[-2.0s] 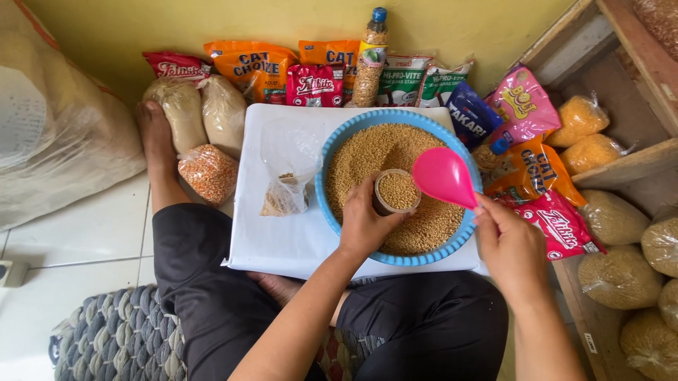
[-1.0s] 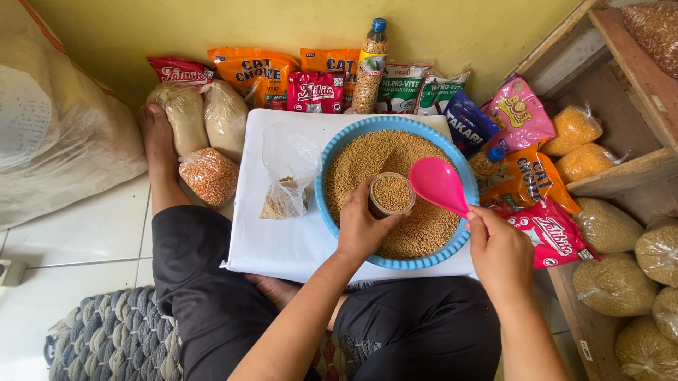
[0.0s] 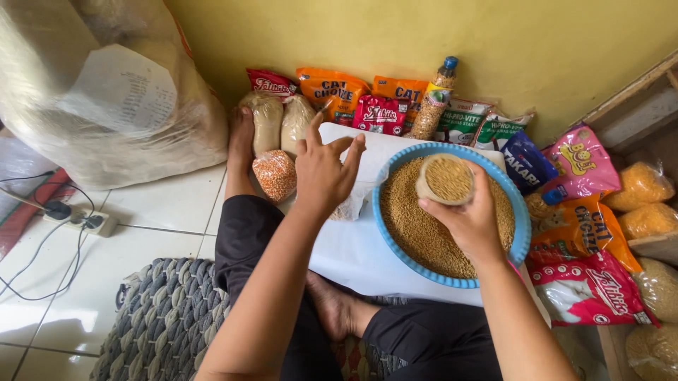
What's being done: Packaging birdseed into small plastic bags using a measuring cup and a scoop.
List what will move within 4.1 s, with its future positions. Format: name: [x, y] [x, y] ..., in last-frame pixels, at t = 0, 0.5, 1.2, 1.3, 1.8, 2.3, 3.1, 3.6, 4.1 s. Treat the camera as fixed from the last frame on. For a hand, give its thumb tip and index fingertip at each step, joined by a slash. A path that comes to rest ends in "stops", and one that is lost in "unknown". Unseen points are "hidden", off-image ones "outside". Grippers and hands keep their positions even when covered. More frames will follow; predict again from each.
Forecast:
clear plastic measuring cup: [446, 181] [379, 158] [355, 163] [355, 163] [395, 156] [470, 199] stops
small clear plastic bag of birdseed: [349, 204] [347, 200] [340, 203] [339, 203] [340, 202] [335, 200] [335, 210] [333, 258] [349, 295]
left hand: [362, 135]/[359, 147] [341, 172]/[353, 143] [341, 177]/[348, 142] [338, 177]/[348, 141] [338, 173]/[347, 145] [332, 174]/[344, 146] [340, 195]/[315, 139] [361, 276]/[369, 242] [371, 288]/[380, 292]
right hand: [420, 200]/[450, 156] [373, 181]/[394, 137] [382, 173]/[359, 143] [380, 165]/[356, 144] [391, 172]/[402, 136] [405, 203]/[435, 160] [339, 194]/[339, 197] [335, 194]/[334, 205] [340, 197]/[344, 203]

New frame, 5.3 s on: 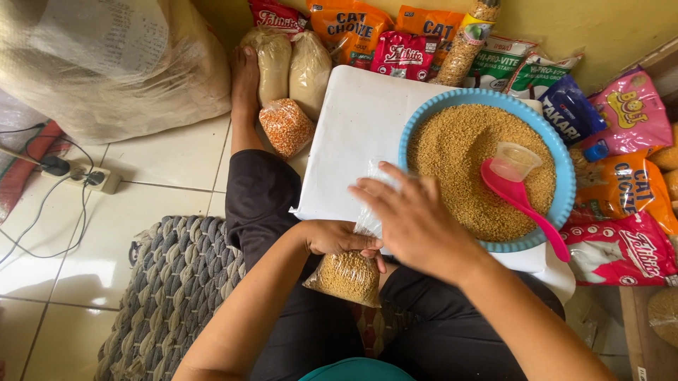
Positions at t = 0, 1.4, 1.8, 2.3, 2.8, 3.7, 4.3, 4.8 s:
small clear plastic bag of birdseed: [347, 271] [366, 207] [411, 268] [376, 254] [368, 170] [366, 198] [369, 202] [368, 204]
left hand: [380, 244]/[361, 260] [372, 214]/[381, 224] [374, 291]/[354, 298] [362, 253]/[351, 249] [370, 189]/[370, 200] [375, 219]/[373, 223] [368, 226]/[370, 224] [373, 226]/[372, 229]
right hand: [387, 211]/[351, 188] [387, 250]/[373, 253] [386, 274]/[375, 268] [391, 222]/[395, 244] [370, 187]/[374, 197] [373, 224]/[368, 220] [369, 214]/[370, 223] [367, 219]/[373, 232]

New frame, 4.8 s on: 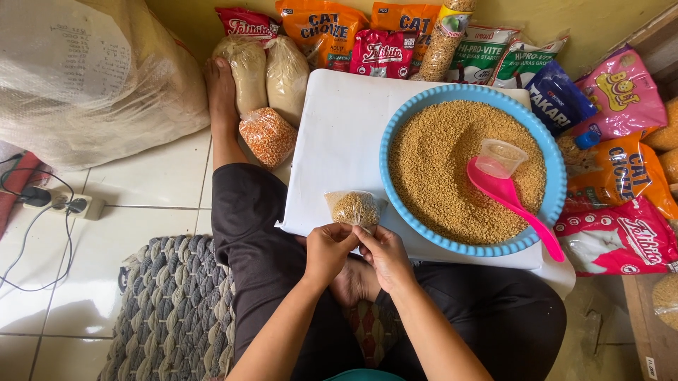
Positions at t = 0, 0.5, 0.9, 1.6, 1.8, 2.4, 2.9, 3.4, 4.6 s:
pink plastic scoop: [504, 194] [504, 194] [504, 194] [503, 188] [499, 190] [498, 198] [520, 166] [495, 169] [516, 150]
clear plastic measuring cup: [499, 159] [499, 159] [499, 159] [499, 159] [499, 159] [501, 164] [486, 139] [469, 158] [468, 166]
small clear plastic bag of birdseed: [354, 210] [357, 202] [353, 192] [349, 126] [353, 119] [342, 121] stops
left hand: [360, 232]/[359, 235] [360, 219]/[362, 198] [358, 205]/[361, 197] [349, 107]/[342, 115] [355, 103]/[343, 92] [518, 179]/[479, 142] [487, 153]/[474, 136] [472, 182]/[453, 132] [472, 192]/[450, 130]
right hand: [353, 226]/[360, 239] [363, 227]/[362, 220] [356, 205]/[351, 199] [507, 221]/[519, 202] [506, 231]/[513, 210] [518, 229]/[519, 213] [545, 192]/[544, 179] [516, 191]/[505, 179] [549, 187]/[549, 165]

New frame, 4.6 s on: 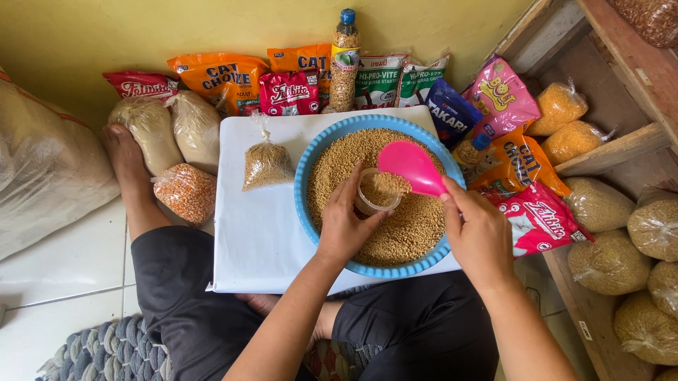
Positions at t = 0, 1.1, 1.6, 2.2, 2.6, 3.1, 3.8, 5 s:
pink plastic scoop: [415, 170] [415, 171] [445, 169] [436, 169] [411, 173] [414, 196] [411, 175] [422, 179]
right hand: [447, 198]/[444, 179] [444, 201]/[437, 178] [468, 190]/[468, 173] [463, 199]/[459, 179] [442, 203]/[436, 179] [431, 211]/[423, 202] [441, 206]/[434, 181] [450, 206]/[440, 185]

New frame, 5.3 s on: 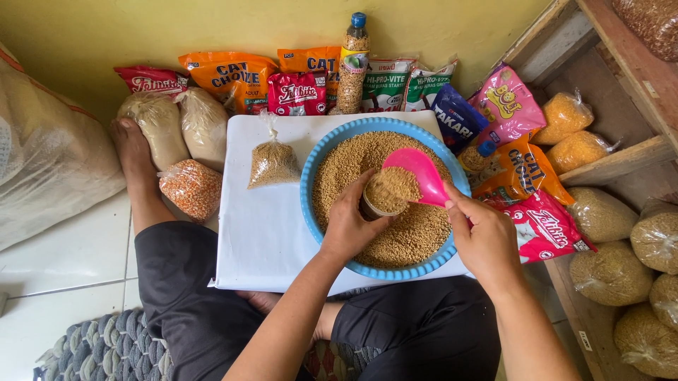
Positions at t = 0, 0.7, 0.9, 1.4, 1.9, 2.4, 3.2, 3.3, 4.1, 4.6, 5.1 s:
pink plastic scoop: [422, 178] [433, 201] [427, 198] [424, 180] [433, 166] [443, 181] [426, 184] [395, 189] [404, 182] [417, 199] [407, 173]
left hand: [395, 219]/[372, 171] [395, 217]/[370, 171] [393, 219]/[371, 171] [393, 218]/[370, 171] [394, 219]/[372, 173] [390, 218]/[363, 164] [393, 221]/[354, 160] stops
right hand: [449, 206]/[443, 183] [458, 222]/[454, 219] [447, 220]/[441, 209] [456, 213]/[448, 189] [464, 195]/[460, 175] [469, 210]/[467, 191] [456, 216]/[451, 191] [425, 217]/[419, 195] [433, 210]/[427, 189] [444, 229]/[442, 205] [434, 201]/[432, 180]

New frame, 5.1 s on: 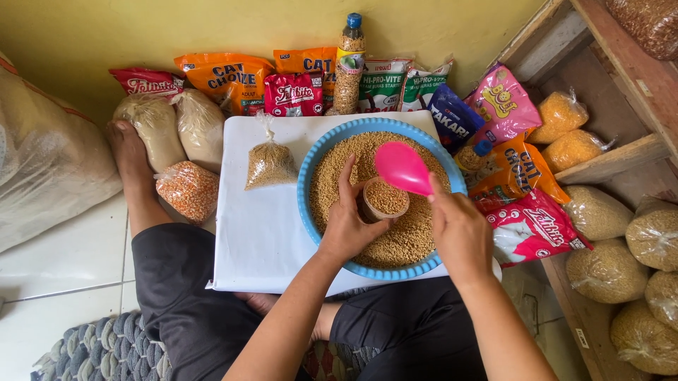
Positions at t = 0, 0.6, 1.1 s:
pink plastic scoop: [406, 170] [413, 172] [394, 204]
clear plastic measuring cup: [385, 200] [384, 201] [370, 210]
right hand: [432, 199]/[430, 178] [441, 200]/[438, 179] [434, 222]/[419, 214]

